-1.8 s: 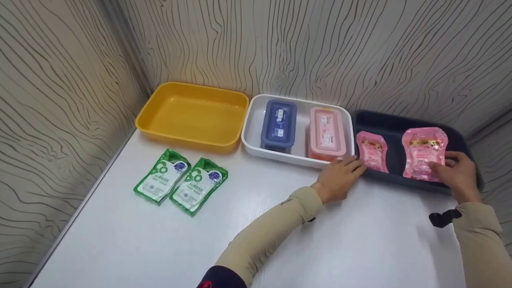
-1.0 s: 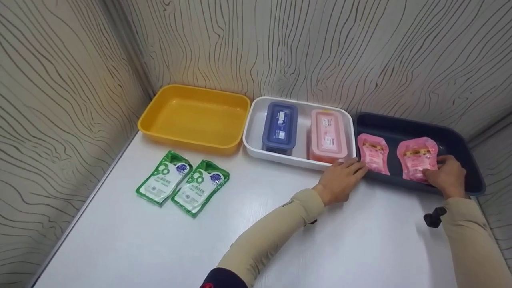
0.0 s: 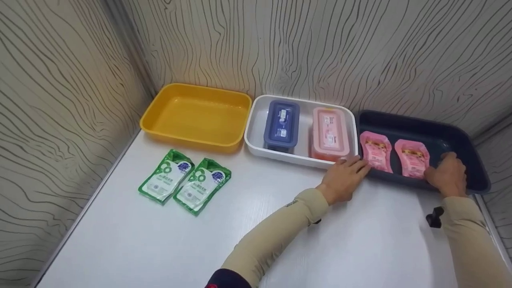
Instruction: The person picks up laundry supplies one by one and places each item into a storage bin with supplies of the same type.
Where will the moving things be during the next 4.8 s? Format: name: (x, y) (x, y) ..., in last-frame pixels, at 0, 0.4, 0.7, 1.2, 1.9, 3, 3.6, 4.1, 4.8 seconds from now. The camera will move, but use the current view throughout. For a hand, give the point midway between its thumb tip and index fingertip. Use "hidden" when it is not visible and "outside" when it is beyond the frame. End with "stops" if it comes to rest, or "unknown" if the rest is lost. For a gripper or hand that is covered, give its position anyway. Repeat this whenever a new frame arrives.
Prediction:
left hand: (368, 183) (369, 185) (370, 188) (346, 199) (276, 189) (185, 177) (164, 182) (165, 184) (163, 189)
right hand: (445, 171) (432, 163) (422, 156) (380, 147) (317, 148) (247, 160) (243, 160) stops

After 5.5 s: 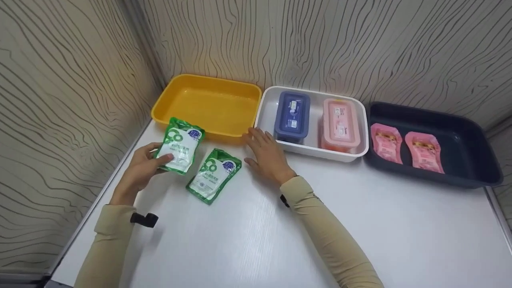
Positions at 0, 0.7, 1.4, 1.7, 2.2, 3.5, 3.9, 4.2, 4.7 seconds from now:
green and white detergent pouch: (179, 146) (186, 121) (193, 104) (194, 107) (196, 109) (200, 110) stops
left hand: (177, 157) (185, 133) (188, 112) (191, 114) (192, 116) (191, 121) (194, 119) (195, 124) (205, 150)

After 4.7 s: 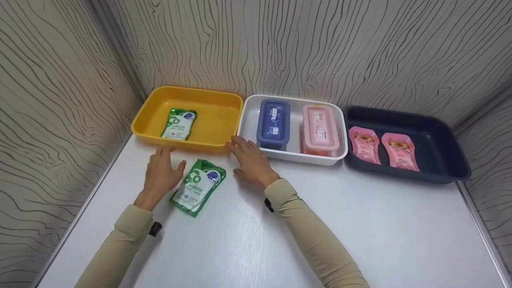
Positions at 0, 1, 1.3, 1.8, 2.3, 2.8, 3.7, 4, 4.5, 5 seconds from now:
green and white detergent pouch: (198, 187) (199, 188) (198, 187) (195, 189) (191, 179) (192, 166) (202, 127) (204, 118) (206, 117) (211, 123)
left hand: (188, 161) (196, 198) (193, 197) (191, 200) (187, 192) (187, 179) (195, 140) (198, 130) (201, 126) (209, 128)

